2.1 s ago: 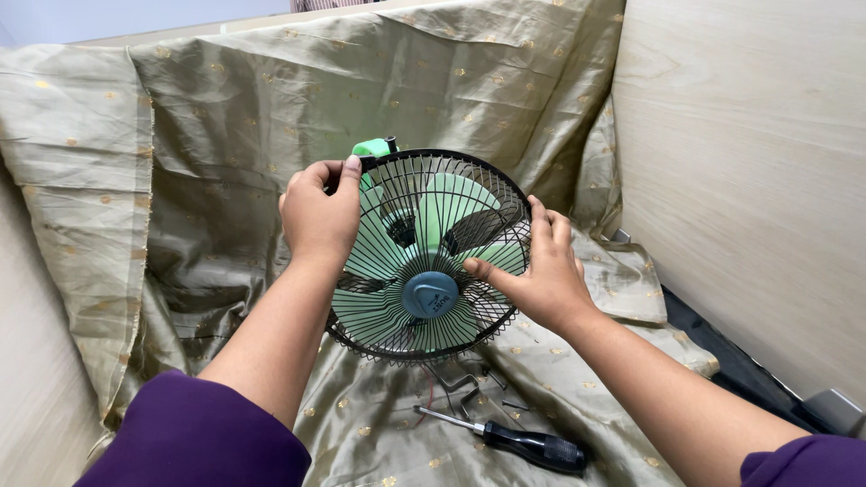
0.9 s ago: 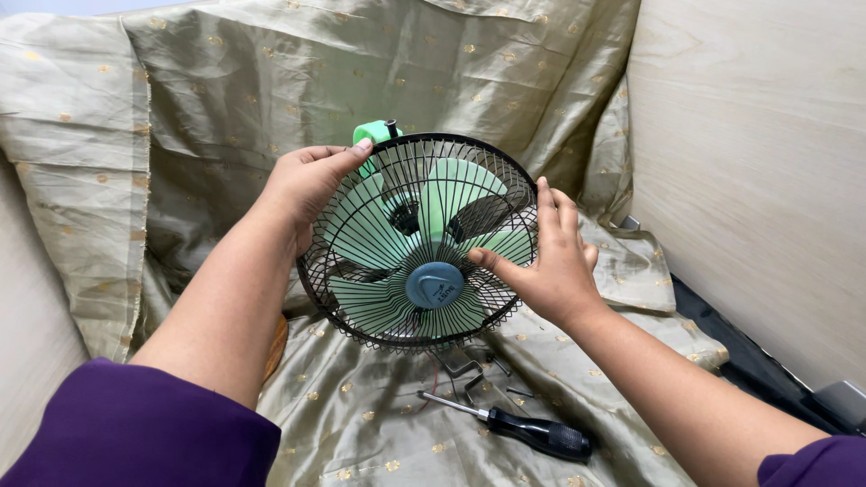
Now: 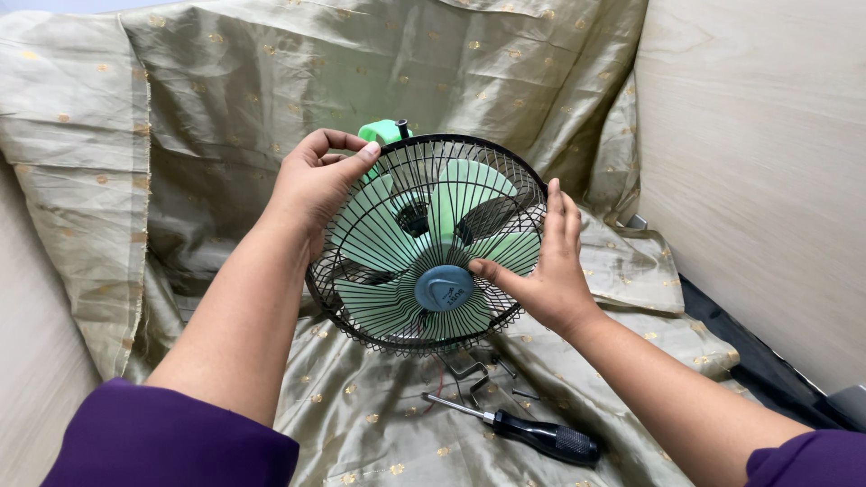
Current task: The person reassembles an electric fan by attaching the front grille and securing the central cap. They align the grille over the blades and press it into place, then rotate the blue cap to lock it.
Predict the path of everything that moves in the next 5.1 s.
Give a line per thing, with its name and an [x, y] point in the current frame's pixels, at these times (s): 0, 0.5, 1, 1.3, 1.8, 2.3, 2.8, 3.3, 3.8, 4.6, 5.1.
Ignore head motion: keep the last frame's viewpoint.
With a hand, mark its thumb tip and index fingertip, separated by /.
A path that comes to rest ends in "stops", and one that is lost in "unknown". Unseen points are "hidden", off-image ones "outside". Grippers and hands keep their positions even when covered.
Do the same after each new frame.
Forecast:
black wire front grille with blue cap: [436, 261] [438, 260] [436, 255] [432, 254] [435, 256] [442, 254] [441, 253] [443, 256] [442, 249] [441, 242] [438, 237]
electric fan body with green blades: [428, 234] [430, 233] [426, 229] [421, 226] [424, 229] [431, 226] [430, 227] [432, 230] [430, 224] [430, 217] [425, 214]
left hand: [376, 145]/[368, 146] [378, 156]/[361, 166] [328, 176]/[331, 161] [320, 182]/[320, 182] [311, 191]/[325, 189] [298, 226]/[313, 208] [305, 256]/[306, 251] [307, 258]/[310, 258] [365, 306]/[320, 292] [421, 327]/[363, 320] [414, 324]/[353, 304]
right hand: [475, 272]/[561, 181] [474, 268]/[560, 180] [471, 259]/[554, 176] [470, 258]/[552, 175] [475, 261]/[554, 177] [482, 261]/[565, 196] [485, 260]/[565, 205] [518, 284]/[506, 288] [518, 277]/[498, 284] [531, 303]/[514, 297] [490, 300]/[489, 300]

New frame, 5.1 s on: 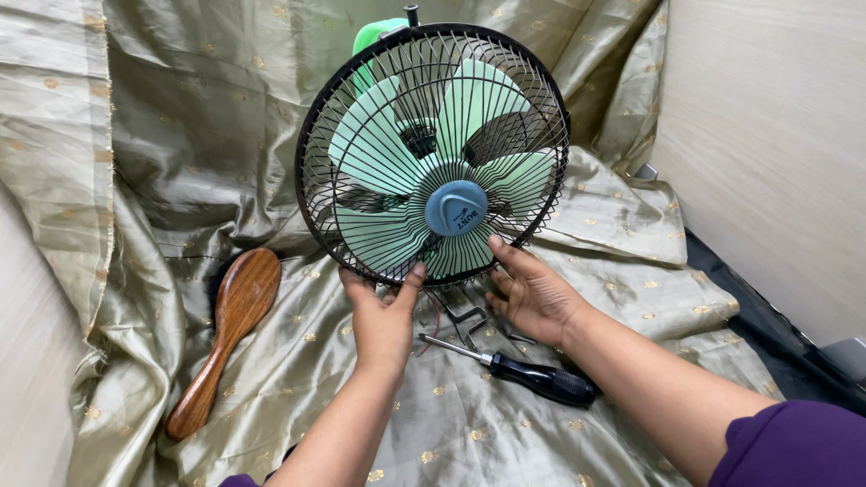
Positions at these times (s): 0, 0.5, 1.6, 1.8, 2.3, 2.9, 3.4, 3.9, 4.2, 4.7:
black wire front grille with blue cap: [445, 179] [444, 180] [441, 181] [443, 180] [442, 180] [414, 157] [426, 171] [425, 173] [420, 173] [417, 174]
left hand: [418, 269]/[352, 248] [418, 273]/[346, 266] [425, 257]/[352, 269] [423, 258]/[355, 270] [425, 263]/[363, 275] [406, 248]/[365, 263] [414, 259]/[369, 273] [408, 259]/[365, 274] [407, 261]/[371, 280] [404, 259]/[376, 278]
right hand: [499, 248]/[494, 250] [497, 276]/[496, 267] [506, 269]/[484, 273] [507, 270]/[487, 275] [514, 265]/[492, 277] [510, 242]/[480, 268] [508, 253]/[487, 267] [512, 259]/[487, 269] [516, 238]/[513, 261] [513, 237]/[526, 270]

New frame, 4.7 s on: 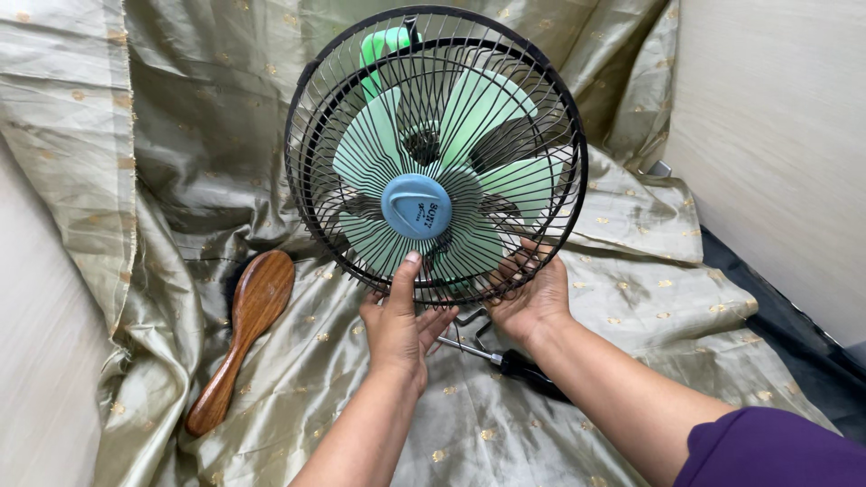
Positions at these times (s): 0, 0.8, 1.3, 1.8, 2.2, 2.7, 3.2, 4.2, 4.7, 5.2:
black wire front grille with blue cap: [426, 176] [449, 165] [478, 179] [479, 177] [450, 186] [455, 184] [456, 185] [452, 185] [445, 188] [445, 191]
left hand: [414, 260]/[388, 279] [440, 254]/[370, 266] [469, 254]/[375, 264] [450, 241]/[359, 252] [425, 251]/[340, 265] [426, 248]/[335, 254] [435, 236]/[307, 227] [401, 221]/[292, 227] [374, 218]/[305, 205] [369, 216]/[309, 204]
right hand: [524, 238]/[537, 271] [547, 253]/[515, 258] [545, 249]/[513, 249] [538, 245]/[504, 248] [495, 250]/[484, 253] [489, 253]/[492, 250] [495, 253]/[507, 240] [511, 204]/[588, 127] [499, 207]/[589, 142] [503, 210]/[575, 146]

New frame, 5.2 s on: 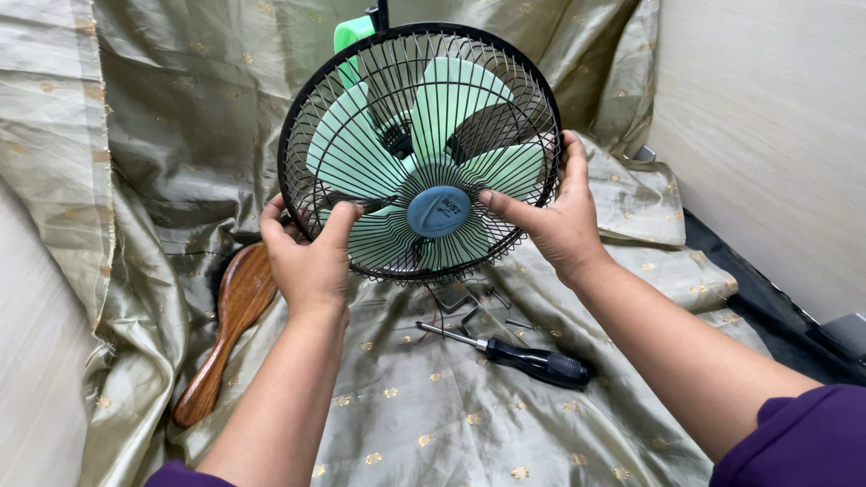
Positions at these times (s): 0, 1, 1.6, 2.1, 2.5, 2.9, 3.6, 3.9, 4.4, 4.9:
black wire front grille with blue cap: [430, 179] [442, 177] [467, 183] [443, 176] [437, 182] [429, 183] [431, 181] [435, 186] [446, 181] [445, 188]
left hand: [352, 205]/[290, 193] [376, 206]/[282, 188] [389, 230]/[309, 216] [342, 220]/[303, 211] [314, 206]/[304, 225] [303, 204]/[290, 210] [288, 134]/[282, 112] [289, 136]/[297, 131] [306, 109]/[302, 101] [307, 92]/[306, 114]
right hand: [489, 197]/[562, 131] [495, 196]/[571, 115] [522, 200]/[589, 98] [496, 186]/[563, 78] [485, 190]/[564, 74] [470, 197]/[562, 80] [473, 194]/[568, 87] [478, 196]/[570, 91] [488, 190]/[580, 101] [488, 200]/[570, 103]

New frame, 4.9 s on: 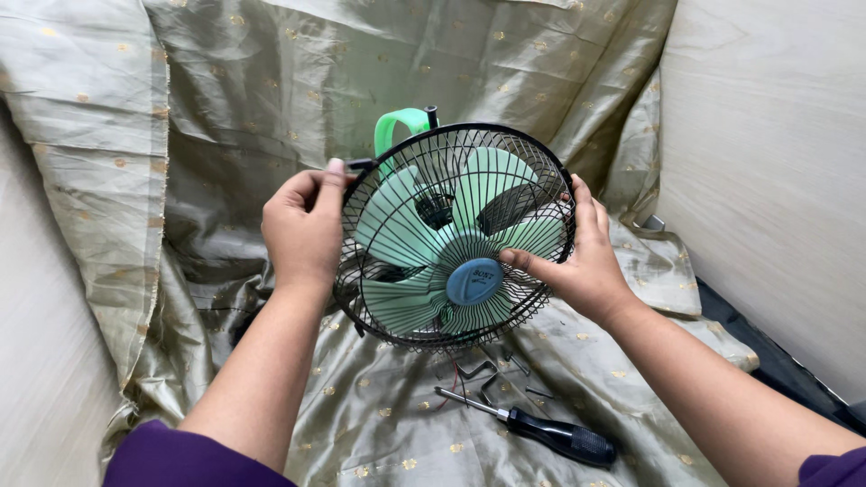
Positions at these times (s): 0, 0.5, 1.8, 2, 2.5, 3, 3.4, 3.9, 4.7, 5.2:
black wire front grille with blue cap: [465, 252] [464, 253] [465, 248] [466, 247] [465, 246] [468, 245] [467, 242] [468, 246] [455, 249] [448, 238]
left hand: [347, 169]/[343, 186] [359, 176]/[355, 180] [356, 155]/[337, 199] [359, 156]/[341, 183] [354, 164]/[349, 184] [358, 169]/[333, 152] [358, 166]/[348, 172] [364, 164]/[352, 177] [325, 215]/[328, 189] [340, 306]/[343, 293]
right hand: [506, 263]/[578, 176] [503, 263]/[573, 175] [506, 258]/[576, 172] [508, 257]/[577, 172] [506, 256]/[578, 172] [511, 253]/[582, 174] [509, 252]/[582, 173] [507, 251]/[578, 177] [496, 253]/[563, 155] [492, 247]/[562, 152]

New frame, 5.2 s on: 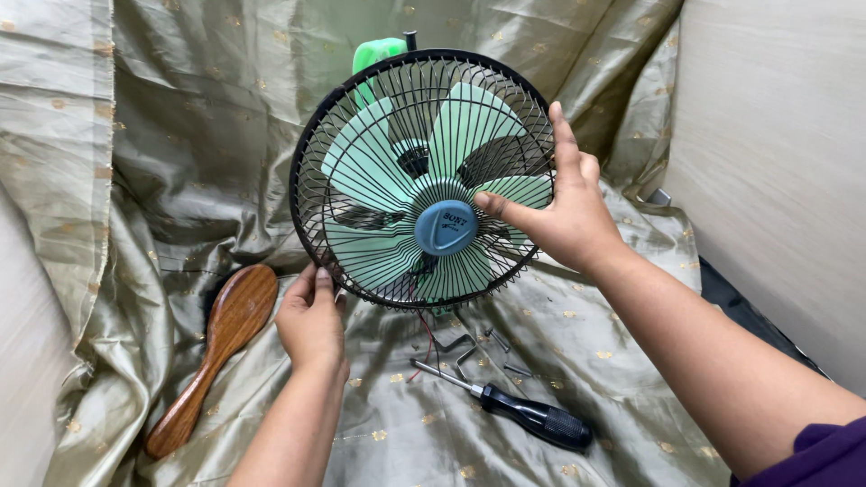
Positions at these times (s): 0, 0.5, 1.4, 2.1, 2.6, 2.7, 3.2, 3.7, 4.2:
black wire front grille with blue cap: [437, 200] [437, 196] [439, 199] [439, 206] [428, 214] [426, 212] [426, 214] [426, 215] [425, 205]
electric fan body with green blades: [426, 173] [426, 170] [424, 172] [429, 180] [416, 187] [415, 185] [416, 187] [413, 186] [412, 179]
left hand: [322, 271]/[326, 259] [322, 268]/[344, 265] [341, 116]/[318, 75] [377, 56]/[366, 49] [367, 28]/[369, 39] [372, 36]/[368, 42] [380, 41]/[375, 35] [374, 57]/[369, 55] [455, 199]/[405, 103]
right hand: [482, 208]/[564, 105] [481, 201]/[565, 104] [477, 204]/[571, 116] [481, 214]/[551, 96] [468, 224]/[532, 89] [467, 223]/[529, 86] [466, 225]/[534, 82] [468, 221]/[549, 86] [463, 213]/[538, 93]

